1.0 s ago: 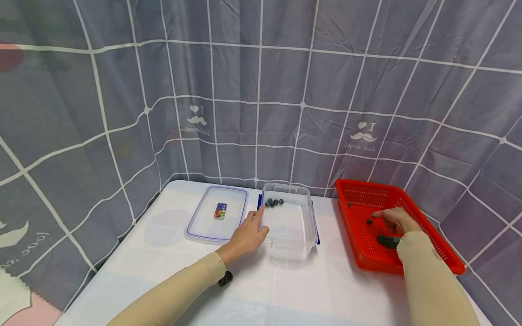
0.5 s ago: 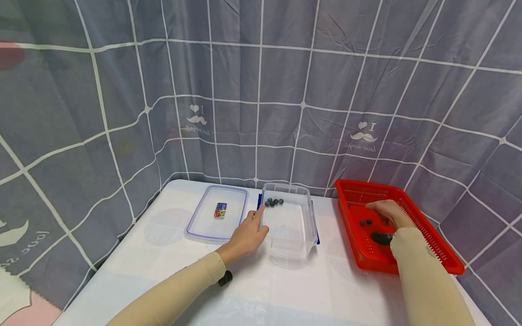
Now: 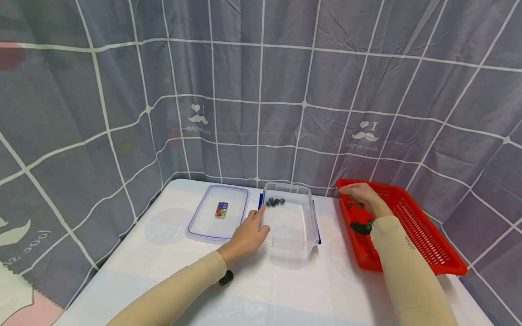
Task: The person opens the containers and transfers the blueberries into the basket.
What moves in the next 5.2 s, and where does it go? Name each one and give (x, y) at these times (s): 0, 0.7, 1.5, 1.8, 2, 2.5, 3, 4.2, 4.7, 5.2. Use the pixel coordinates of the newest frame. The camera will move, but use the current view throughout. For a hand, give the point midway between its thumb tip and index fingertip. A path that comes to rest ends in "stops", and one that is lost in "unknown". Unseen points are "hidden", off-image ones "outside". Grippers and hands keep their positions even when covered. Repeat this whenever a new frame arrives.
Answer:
blueberry: (282, 201) (282, 201) (282, 201) (282, 201) (282, 201) (282, 201) (280, 202) (279, 201) (282, 194) (287, 186)
right hand: (338, 192) (300, 184) (281, 191) (284, 196) (284, 199) (280, 201) (278, 203) (278, 203) (281, 193) (285, 186)

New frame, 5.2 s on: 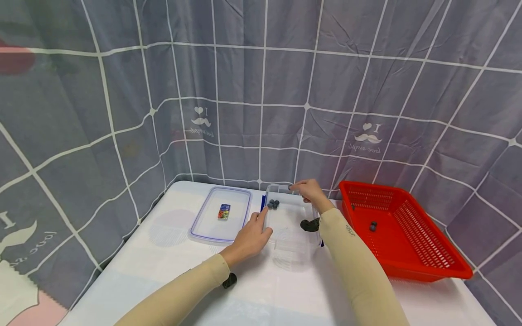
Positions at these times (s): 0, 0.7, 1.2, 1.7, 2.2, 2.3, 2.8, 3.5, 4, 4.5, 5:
blueberry: (290, 187) (310, 182) (330, 184) (349, 191) (361, 199) (363, 202) (370, 214) hidden hidden (368, 228) (368, 228)
right hand: (288, 188) (308, 184) (330, 185) (348, 193) (362, 203) (367, 205) (375, 216) (352, 196) (325, 187) (299, 187) (284, 192)

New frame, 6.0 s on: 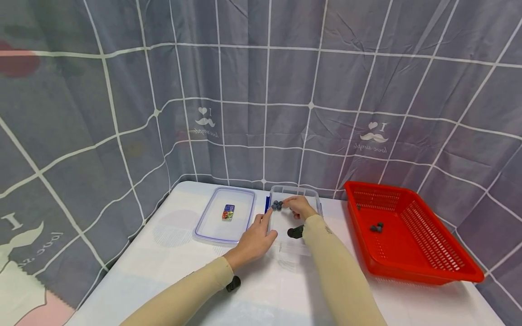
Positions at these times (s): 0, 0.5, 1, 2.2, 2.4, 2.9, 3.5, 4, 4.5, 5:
blueberry: (281, 204) (281, 204) (281, 204) (281, 204) (281, 203) (281, 204) (285, 193) (300, 186) (323, 179) (350, 188)
right hand: (280, 205) (280, 206) (279, 208) (277, 209) (278, 209) (279, 206) (283, 194) (299, 187) (322, 181) (349, 188)

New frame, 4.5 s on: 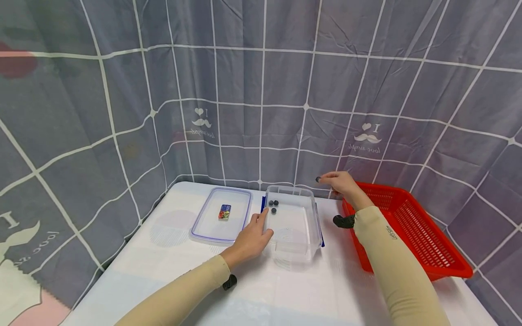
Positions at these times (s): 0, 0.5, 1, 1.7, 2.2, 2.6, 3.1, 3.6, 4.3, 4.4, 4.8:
blueberry: (317, 178) (344, 187) (358, 199) (361, 213) hidden hidden hidden hidden hidden hidden hidden
right hand: (317, 181) (343, 187) (355, 202) (367, 215) (364, 207) (346, 194) (327, 185) (306, 185) (285, 191) (283, 192) (279, 197)

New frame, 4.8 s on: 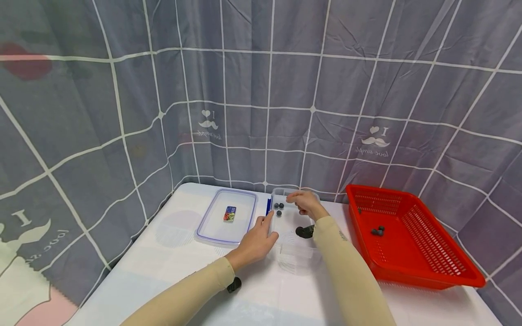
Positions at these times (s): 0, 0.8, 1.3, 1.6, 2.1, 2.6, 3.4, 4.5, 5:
blueberry: (279, 213) (279, 213) (279, 213) (279, 213) (278, 212) (277, 211) (278, 212) (281, 204) (288, 198)
right hand: (284, 200) (279, 207) (279, 211) (278, 212) (278, 213) (277, 213) (276, 213) (281, 204) (286, 199)

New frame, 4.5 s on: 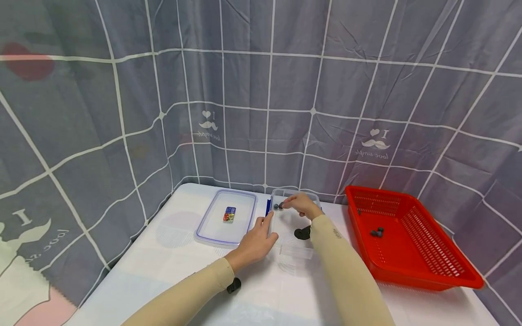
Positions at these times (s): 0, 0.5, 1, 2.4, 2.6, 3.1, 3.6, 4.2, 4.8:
blueberry: (281, 206) (288, 199) (295, 193) (333, 189) (339, 191) (353, 199) (360, 209) (363, 218) hidden
right hand: (280, 205) (286, 200) (293, 195) (332, 191) (339, 192) (352, 201) (361, 211) (364, 219) (351, 197)

